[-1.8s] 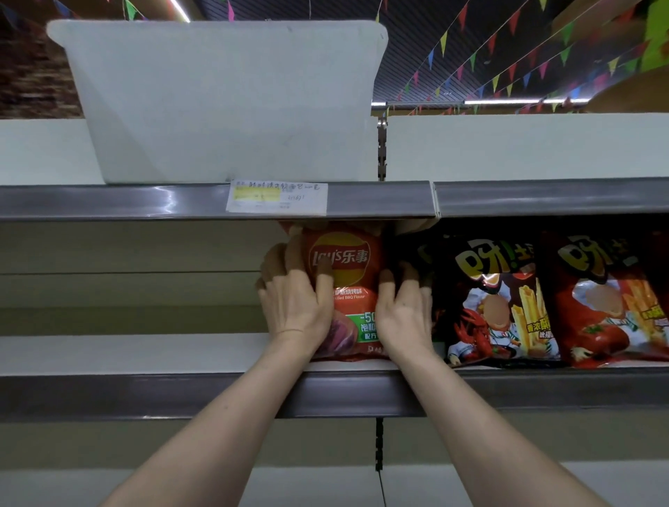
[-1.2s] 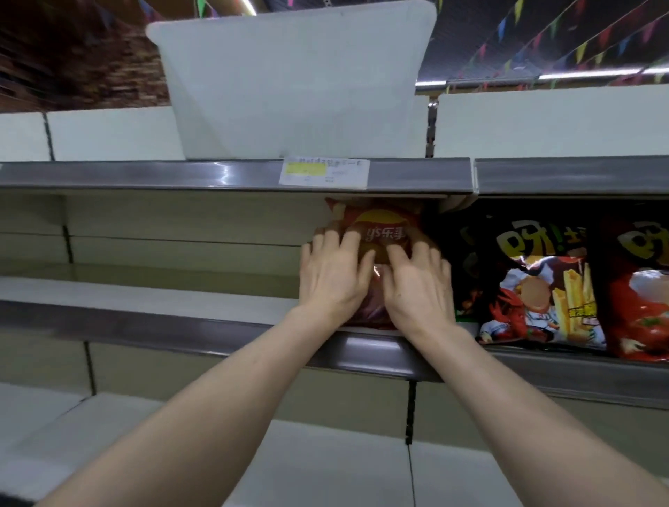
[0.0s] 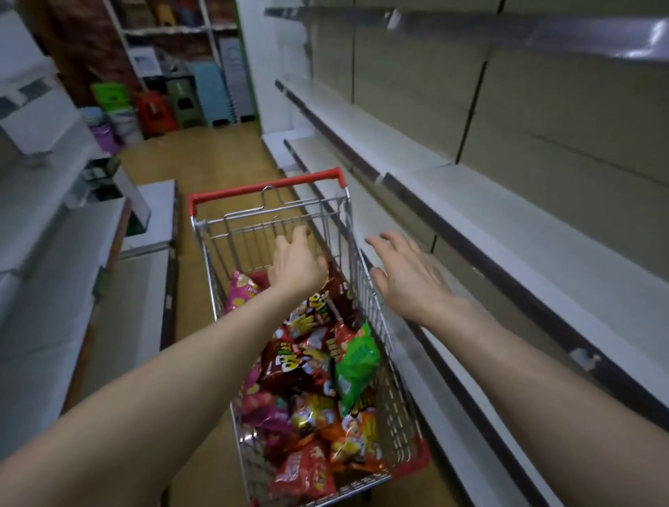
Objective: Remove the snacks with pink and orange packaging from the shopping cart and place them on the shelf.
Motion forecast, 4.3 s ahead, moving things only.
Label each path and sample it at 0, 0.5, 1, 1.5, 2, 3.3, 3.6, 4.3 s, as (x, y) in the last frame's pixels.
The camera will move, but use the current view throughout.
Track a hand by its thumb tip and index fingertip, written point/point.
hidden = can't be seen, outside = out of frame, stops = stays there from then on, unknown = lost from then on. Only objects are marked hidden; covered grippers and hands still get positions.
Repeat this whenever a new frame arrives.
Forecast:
pink Lay's chip bag: (241, 292) (241, 292) (241, 292) (241, 292) (241, 292) (264, 315) (264, 307) (281, 213)
red-orange tomato potato sticks bag: hidden hidden (270, 303) (270, 320) (280, 324) (305, 312) (301, 306) (334, 202)
left hand: (319, 256)/(305, 228) (279, 289)/(265, 277) (290, 320)/(273, 317) (275, 327)/(253, 327) (283, 326)/(272, 340) (278, 314)/(259, 328) (281, 313)/(270, 321) (304, 225)/(292, 222)
right hand: (374, 263)/(368, 230) (325, 277)/(324, 257) (324, 319)/(325, 306) (305, 333)/(308, 322) (298, 329)/(304, 324) (307, 312)/(316, 313) (304, 305)/(313, 307) (332, 200)/(345, 202)

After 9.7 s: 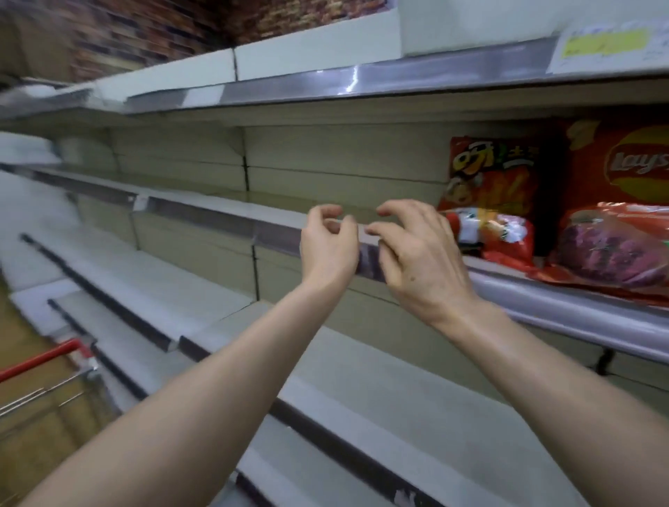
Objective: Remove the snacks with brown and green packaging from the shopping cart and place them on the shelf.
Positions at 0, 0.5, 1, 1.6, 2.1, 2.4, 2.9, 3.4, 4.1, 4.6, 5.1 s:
brown potato sticks bag: hidden hidden outside outside outside outside outside outside outside (83, 307) (253, 216)
green Lay's chip bag: hidden outside outside outside outside outside outside outside (51, 504) (185, 301) (356, 212)
left hand: (347, 215)/(343, 211) (167, 427)/(158, 418) outside outside outside outside outside outside outside (147, 296)/(157, 298) (267, 181)/(264, 209)
right hand: (387, 246)/(375, 236) (198, 454)/(191, 439) outside outside outside outside outside outside outside/(98, 430) (158, 297)/(186, 285) (368, 168)/(367, 210)

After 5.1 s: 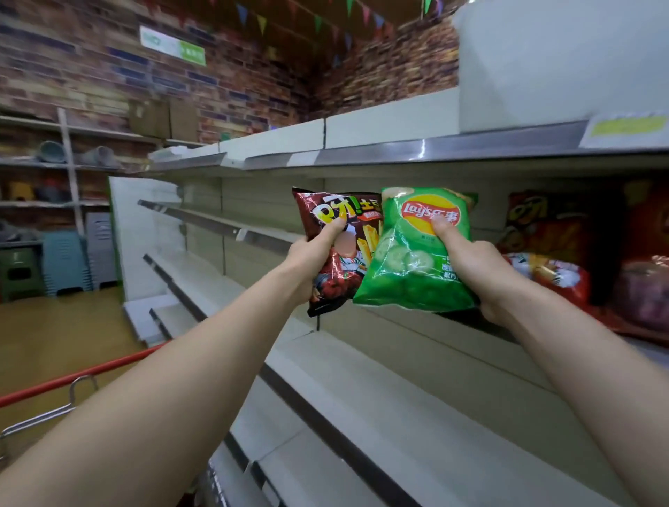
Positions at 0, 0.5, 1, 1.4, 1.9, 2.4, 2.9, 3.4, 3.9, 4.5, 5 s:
brown potato sticks bag: (337, 247) (387, 218) (364, 218) (407, 211) (428, 208) (414, 208) (424, 221) (498, 230) (540, 233) (542, 233) (549, 238)
green Lay's chip bag: (418, 250) (456, 242) (464, 241) (469, 244) (484, 243) (471, 234) (471, 231) stops
left hand: (349, 221)/(343, 242) (402, 195)/(393, 221) (366, 199)/(378, 221) (408, 196)/(427, 210) (427, 191)/(444, 201) (414, 191)/(428, 202) (427, 209)/(437, 225) (515, 224)/(496, 226) (564, 216)/(532, 223) (584, 236)/(583, 212) (604, 255)/(599, 219)
right hand: (430, 215)/(428, 248) (461, 210)/(457, 239) (460, 223)/(474, 240) (466, 225)/(478, 233) (479, 222)/(505, 222) (481, 214)/(490, 191) (462, 201)/(482, 227) (537, 208)/(541, 234) (587, 234)/(611, 248) (632, 243)/(649, 219) outside

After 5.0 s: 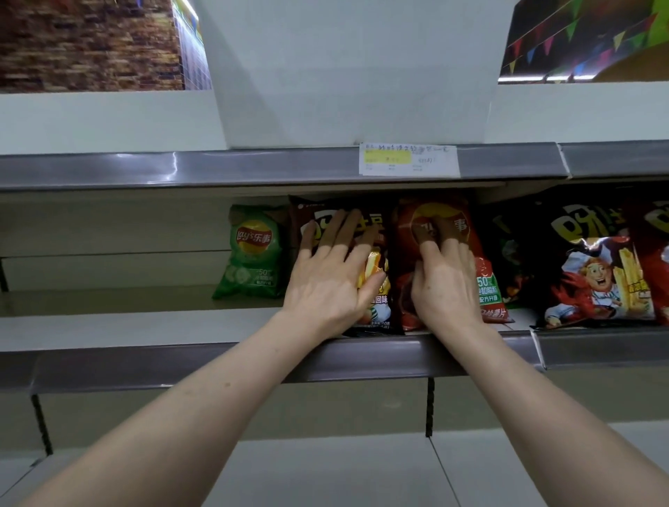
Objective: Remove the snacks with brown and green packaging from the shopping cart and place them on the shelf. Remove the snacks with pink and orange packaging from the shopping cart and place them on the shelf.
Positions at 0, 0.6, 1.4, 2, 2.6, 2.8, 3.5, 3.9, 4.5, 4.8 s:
brown potato sticks bag: (343, 263) (351, 267) (300, 263) (300, 263) (300, 263) (300, 263) (300, 263) (300, 263) hidden hidden
green Lay's chip bag: (252, 253) (252, 253) (251, 255) (232, 262) (246, 248) (253, 247) (226, 245) (219, 258) hidden hidden
left hand: (380, 269)/(363, 235) (355, 242)/(331, 226) (240, 225)/(240, 253) (220, 217)/(237, 246) (243, 225)/(248, 242) (251, 228)/(242, 244) (203, 219)/(197, 239) (52, 278)/(56, 291) outside unknown
right hand: (429, 275)/(429, 257) (383, 249)/(380, 227) (265, 226)/(279, 238) (232, 204)/(273, 215) (258, 217)/(264, 235) (267, 222)/(274, 238) (222, 232)/(239, 222) (84, 299)/(85, 294) outside unknown

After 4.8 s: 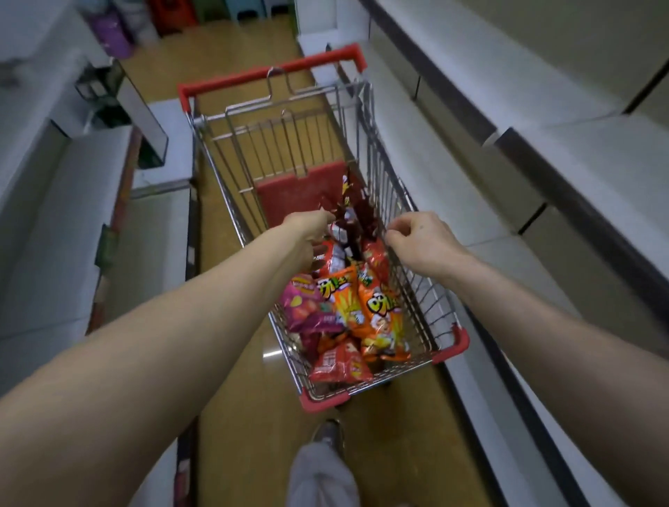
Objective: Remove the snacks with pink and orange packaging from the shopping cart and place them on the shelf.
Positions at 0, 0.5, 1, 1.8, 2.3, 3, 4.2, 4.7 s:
pink Lay's chip bag: (306, 303) (305, 302) (315, 294) (306, 265) (323, 259) outside hidden hidden
orange potato sticks bag: (344, 298) (344, 298) (344, 298) (342, 305) (357, 287) (592, 37) hidden hidden
left hand: (336, 220)/(332, 228) (306, 275)/(300, 277) (322, 290)/(314, 294) (317, 260)/(295, 260) (325, 249)/(316, 258) outside unknown
right hand: (390, 229)/(383, 241) (337, 287)/(335, 291) (328, 279)/(336, 294) (332, 294)/(353, 300) (342, 273)/(355, 279) (584, 4)/(612, 8) unknown

